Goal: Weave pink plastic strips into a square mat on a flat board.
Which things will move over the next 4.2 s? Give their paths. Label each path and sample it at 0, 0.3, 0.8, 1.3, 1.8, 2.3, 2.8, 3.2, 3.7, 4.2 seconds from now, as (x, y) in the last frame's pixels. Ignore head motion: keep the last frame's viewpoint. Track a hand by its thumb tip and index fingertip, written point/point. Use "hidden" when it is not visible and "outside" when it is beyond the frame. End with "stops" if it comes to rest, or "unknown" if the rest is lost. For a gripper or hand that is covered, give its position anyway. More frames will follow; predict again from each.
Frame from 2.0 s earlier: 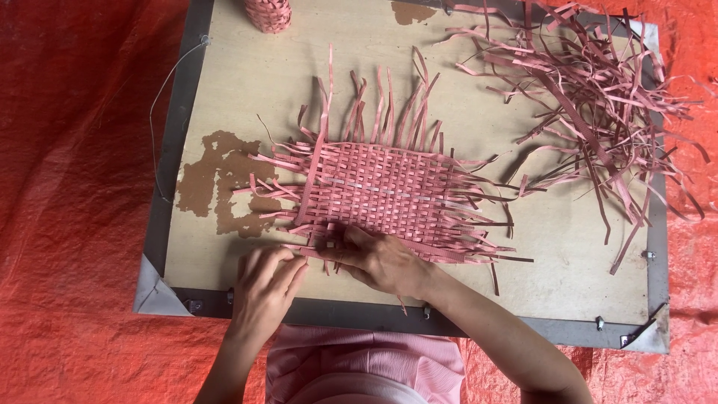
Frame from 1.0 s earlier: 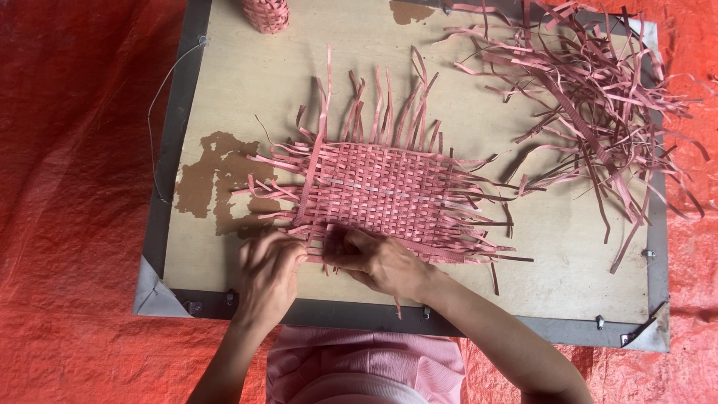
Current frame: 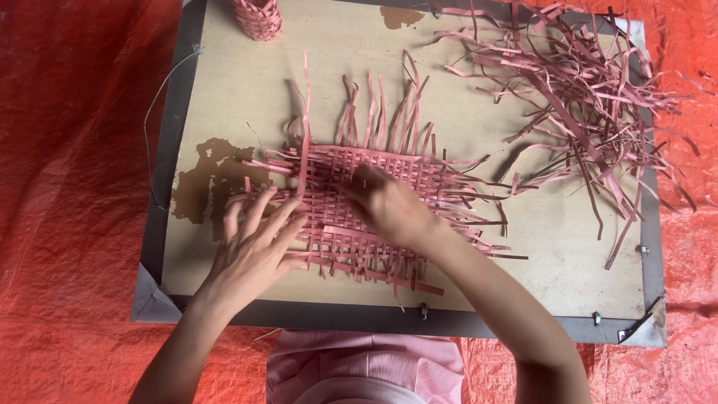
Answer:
long pink plastic strip: (366, 272) (364, 275) (364, 279) (365, 284) stops
left hand: (304, 263)/(301, 217) (301, 271)/(305, 212) (301, 274)/(305, 215) (302, 276)/(308, 210) (301, 277)/(306, 208) (301, 281)/(308, 209) (301, 279)/(311, 210) (300, 278)/(311, 209) stops
right hand: (346, 201)/(342, 197) (333, 144)/(326, 139) (330, 163)/(303, 139) (325, 163)/(314, 141) (330, 152)/(325, 153) (330, 150)/(329, 155) (340, 193)/(316, 156) (344, 181)/(324, 155) (340, 184)/(315, 142) (344, 198)/(314, 144)

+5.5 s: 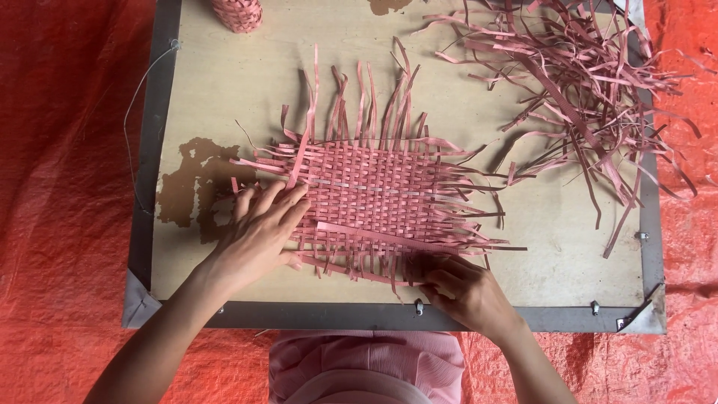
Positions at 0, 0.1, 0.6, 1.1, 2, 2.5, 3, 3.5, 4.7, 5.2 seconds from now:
long pink plastic strip: (361, 275) (361, 275) (362, 269) (361, 265) stops
right hand: (421, 287)/(425, 282) (422, 289)/(421, 272) (429, 279)/(425, 273) (425, 269)/(426, 260) (433, 260)/(430, 258) (431, 260)/(421, 253) (417, 271)/(403, 262) (393, 275)/(415, 277) (377, 268)/(400, 272) (373, 261)/(378, 247)

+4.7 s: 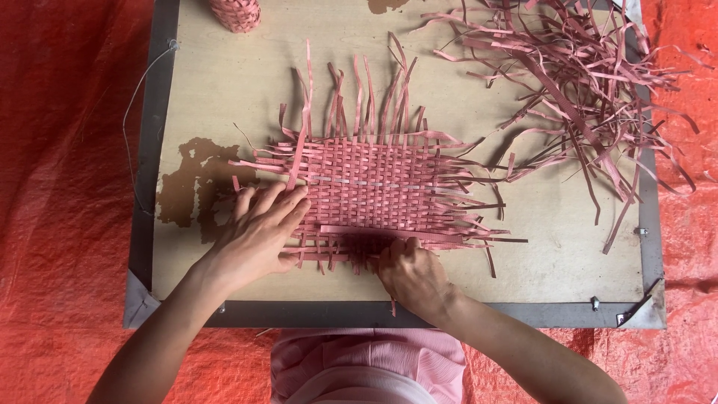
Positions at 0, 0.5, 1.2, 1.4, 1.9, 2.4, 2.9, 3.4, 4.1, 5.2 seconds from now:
left hand: (289, 261)/(304, 205) (290, 257)/(303, 206) (294, 238)/(307, 210) (285, 254)/(302, 218) (304, 254)/(301, 221) (310, 254)/(294, 232) (305, 242)/(297, 234) (294, 258)/(300, 232) (297, 248)/(296, 236) (298, 253)/(304, 237)
right hand: (375, 265)/(398, 269) (371, 258)/(376, 244) (372, 256)/(372, 246) (371, 258)/(371, 244) (372, 257)/(371, 244) (376, 260)/(358, 249) (375, 262)/(358, 250) (376, 257)/(361, 250) (382, 260)/(374, 248) (375, 259)/(369, 252)

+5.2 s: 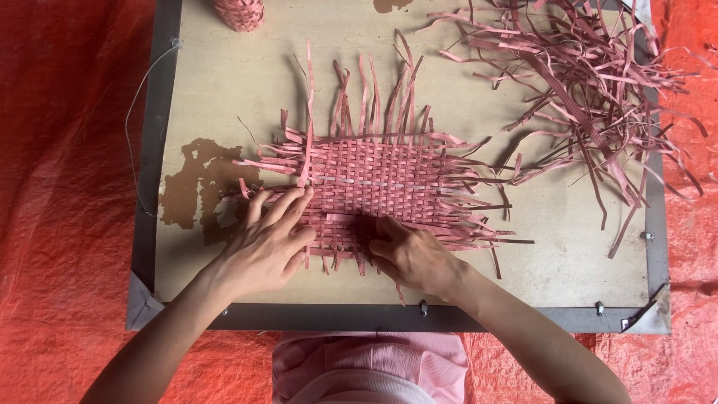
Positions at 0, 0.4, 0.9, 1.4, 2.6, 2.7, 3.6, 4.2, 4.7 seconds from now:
left hand: (298, 254)/(305, 238) (301, 256)/(301, 240) (303, 254)/(305, 242) (300, 253)/(308, 233) (378, 255)/(388, 224) (378, 256)/(387, 227) (372, 255)/(394, 251) (367, 259)/(387, 259) (367, 259)/(386, 257)
right hand: (376, 260)/(370, 254) (376, 259)/(369, 258) (374, 257)/(369, 256) (367, 256)/(363, 246) (374, 265)/(376, 242) (388, 269)/(387, 243) (425, 257)/(419, 252) (422, 270)/(408, 261) (405, 281)/(395, 263)

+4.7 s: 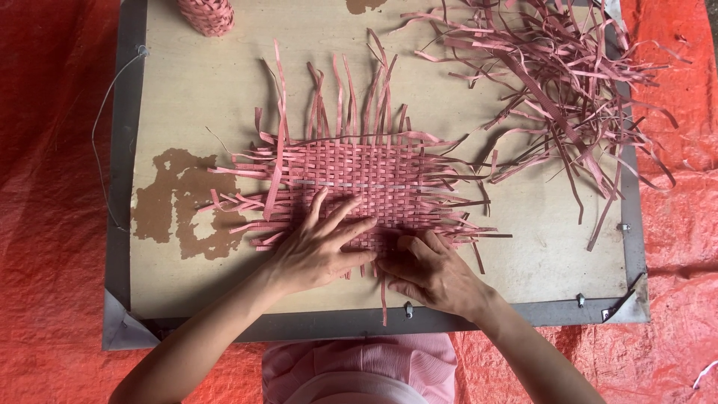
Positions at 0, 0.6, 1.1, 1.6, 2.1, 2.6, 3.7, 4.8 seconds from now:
left hand: (349, 261)/(368, 259) (347, 258)/(372, 263) (357, 260)/(370, 256) (364, 265)/(365, 249) (353, 259)/(370, 227) (345, 241)/(363, 221) (343, 244)/(361, 215) (367, 263)/(375, 230)
right hand: (387, 282)/(377, 264) (400, 272)/(387, 257) (390, 260)/(395, 258) (393, 257)/(397, 258) (366, 260)/(373, 256) (363, 258)/(368, 256) (338, 258)/(347, 252) (412, 262)/(412, 249)

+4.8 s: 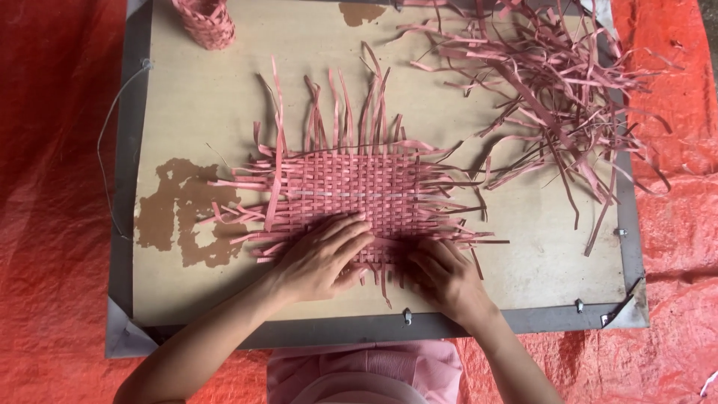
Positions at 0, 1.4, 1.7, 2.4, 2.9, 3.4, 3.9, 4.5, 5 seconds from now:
wide pink plastic strip: (387, 242) (388, 248) (384, 246) (386, 247) (388, 251) (392, 252) (449, 240) (439, 206) (438, 198)
left hand: (363, 273)/(371, 240) (348, 276)/(371, 247) (349, 272)/(369, 246) (351, 269)/(368, 247) (350, 272)/(370, 250) (349, 275)/(380, 236) (354, 271)/(374, 234) (360, 282)/(389, 260) (360, 284)/(389, 265)
right hand: (407, 271)/(407, 258) (414, 270)/(404, 265) (396, 270)/(394, 262) (400, 270)/(384, 265) (409, 257)/(401, 248) (409, 260)/(410, 258) (465, 265)/(466, 258) (418, 271)/(417, 264) (433, 262)/(423, 251)

